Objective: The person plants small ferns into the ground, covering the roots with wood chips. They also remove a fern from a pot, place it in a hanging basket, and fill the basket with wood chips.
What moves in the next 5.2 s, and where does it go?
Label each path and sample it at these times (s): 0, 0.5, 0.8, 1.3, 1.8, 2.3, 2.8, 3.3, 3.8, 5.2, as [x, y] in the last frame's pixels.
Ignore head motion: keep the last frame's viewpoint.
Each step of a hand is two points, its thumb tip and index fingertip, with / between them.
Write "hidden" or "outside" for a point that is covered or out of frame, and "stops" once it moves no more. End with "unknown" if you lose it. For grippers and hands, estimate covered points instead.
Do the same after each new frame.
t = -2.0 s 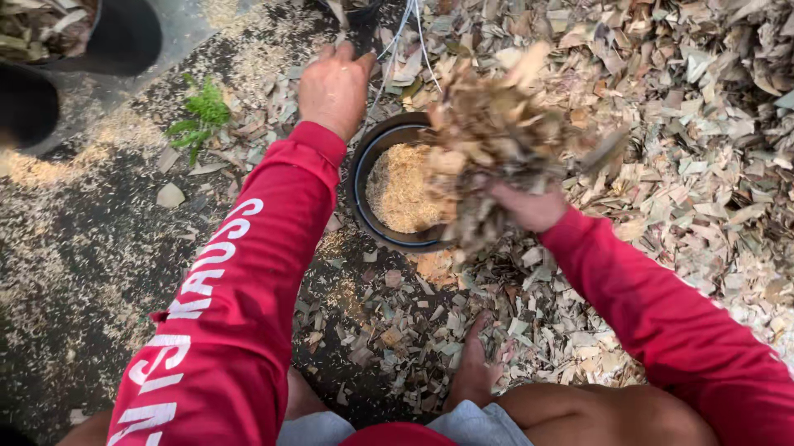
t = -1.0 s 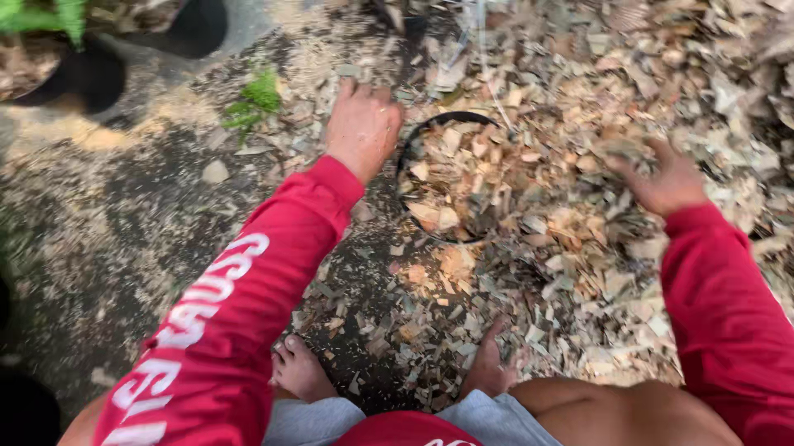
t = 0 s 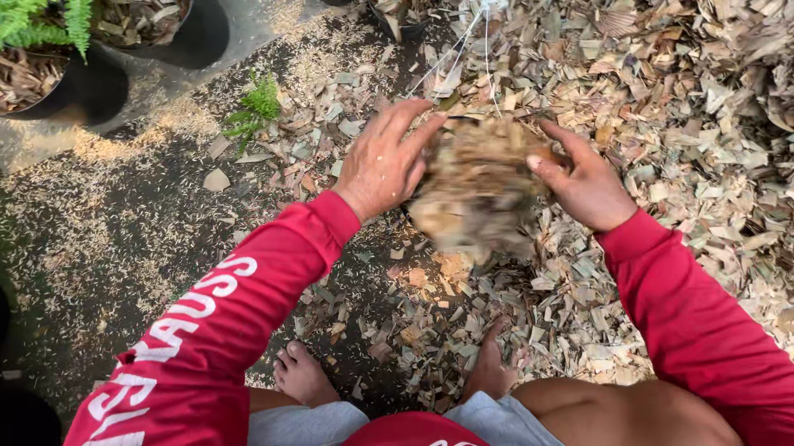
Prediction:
bright green fern with root ball: hidden hidden outside outside outside outside hidden [297, 31] [270, 184] [156, 440]
dark gray plastic pot with wire hanger: hidden hidden outside outside outside outside outside [399, 132] [401, 175] [393, 246]
handful of wood chips: [478, 186] [460, 169] [464, 156] hidden hidden hidden hidden hidden hidden hidden
left hand: [417, 157]/[436, 117] [447, 227]/[440, 215] [441, 186]/[441, 179] outside outside outside outside [238, 127]/[260, 109] [285, 193]/[300, 157] [314, 186]/[328, 193]
right hand: [534, 169]/[540, 127] [487, 210]/[455, 192] [474, 191]/[459, 172] [461, 194]/[442, 180] [456, 198]/[445, 189] [459, 197]/[436, 181] [464, 195]/[442, 177] [479, 208]/[482, 193] [534, 202]/[541, 169] [434, 210]/[430, 184]

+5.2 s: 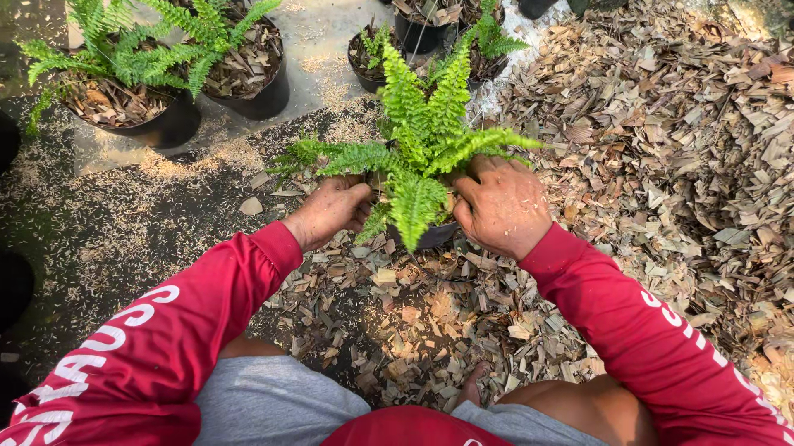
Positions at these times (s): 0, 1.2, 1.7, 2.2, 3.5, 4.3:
bright green fern with root ball: [419, 151] [433, 158] [407, 143] [443, 179] [482, 143] [478, 148]
dark gray plastic pot with wire hanger: [428, 223] [428, 209] [401, 188] [439, 196] [457, 215] [458, 224]
left hand: [368, 191]/[374, 200] [383, 207]/[384, 206] [350, 188]/[363, 184] [361, 202]/[386, 183] [415, 198]/[398, 175] [405, 188]/[418, 186]
right hand: [458, 201]/[457, 186] [478, 194]/[476, 182] [571, 205]/[574, 193] [507, 190]/[495, 175] [528, 187]/[520, 197] [542, 181]/[527, 191]

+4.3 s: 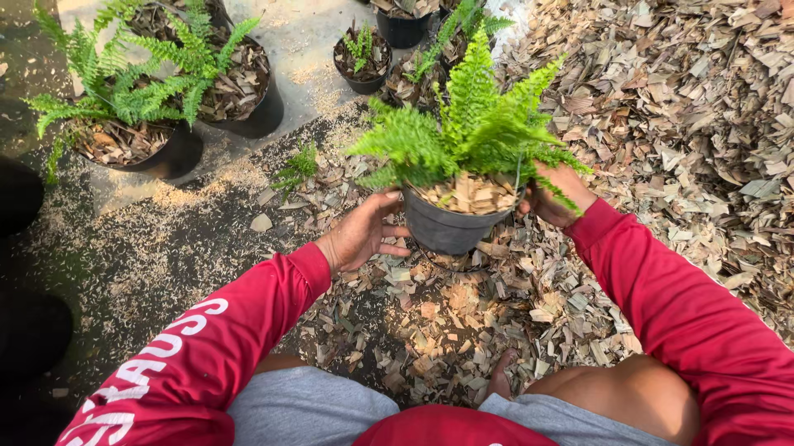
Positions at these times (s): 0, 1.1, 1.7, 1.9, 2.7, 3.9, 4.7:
bright green fern with root ball: [465, 139] [524, 60] [566, 77] [545, 104] [542, 58] [456, 105] [429, 138]
dark gray plastic pot with wire hanger: [457, 217] [551, 144] [588, 152] [579, 171] [561, 135] [527, 158] [521, 162]
left hand: [393, 189]/[408, 185] [539, 125]/[521, 140] outside outside [416, 87]/[412, 84] [481, 131]/[471, 158] [459, 150]/[485, 152]
right hand: [536, 163]/[522, 175] [619, 128]/[551, 114] [651, 125]/[580, 113] [642, 133]/[566, 125] [631, 130]/[554, 124] [576, 158]/[562, 134] [562, 149]/[580, 111]

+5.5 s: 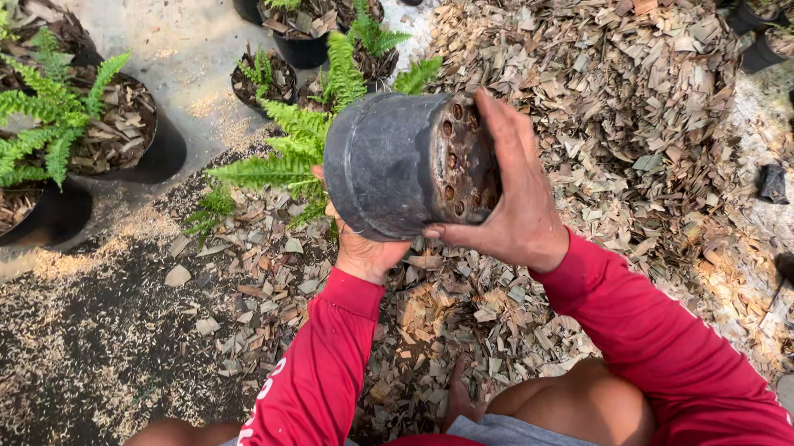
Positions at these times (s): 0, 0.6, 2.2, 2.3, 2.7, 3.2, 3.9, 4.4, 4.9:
bright green fern with root ball: [310, 149] [329, 180] [466, 215] [480, 217] [515, 231] [502, 199] [491, 156] [479, 154] [521, 189]
dark gray plastic pot with wire hanger: [409, 165] [423, 156] [547, 113] [571, 121] [634, 170] [656, 263] [708, 301] stops
left hand: [321, 179]/[386, 145] [337, 181]/[387, 162] [423, 228]/[446, 240] [435, 232]/[456, 242] [476, 225]/[508, 229] [464, 210]/[500, 211] [473, 183]/[497, 176] [469, 191]/[488, 153] [506, 218]/[495, 199]
right hand: [425, 235]/[482, 94] [446, 190]/[491, 79] [590, 92]/[582, 97] [629, 102]/[618, 111] [669, 159]/[662, 171] [696, 266]/[683, 282] [582, 176]/[604, 131] [622, 183]/[644, 157] [579, 202]/[535, 194]

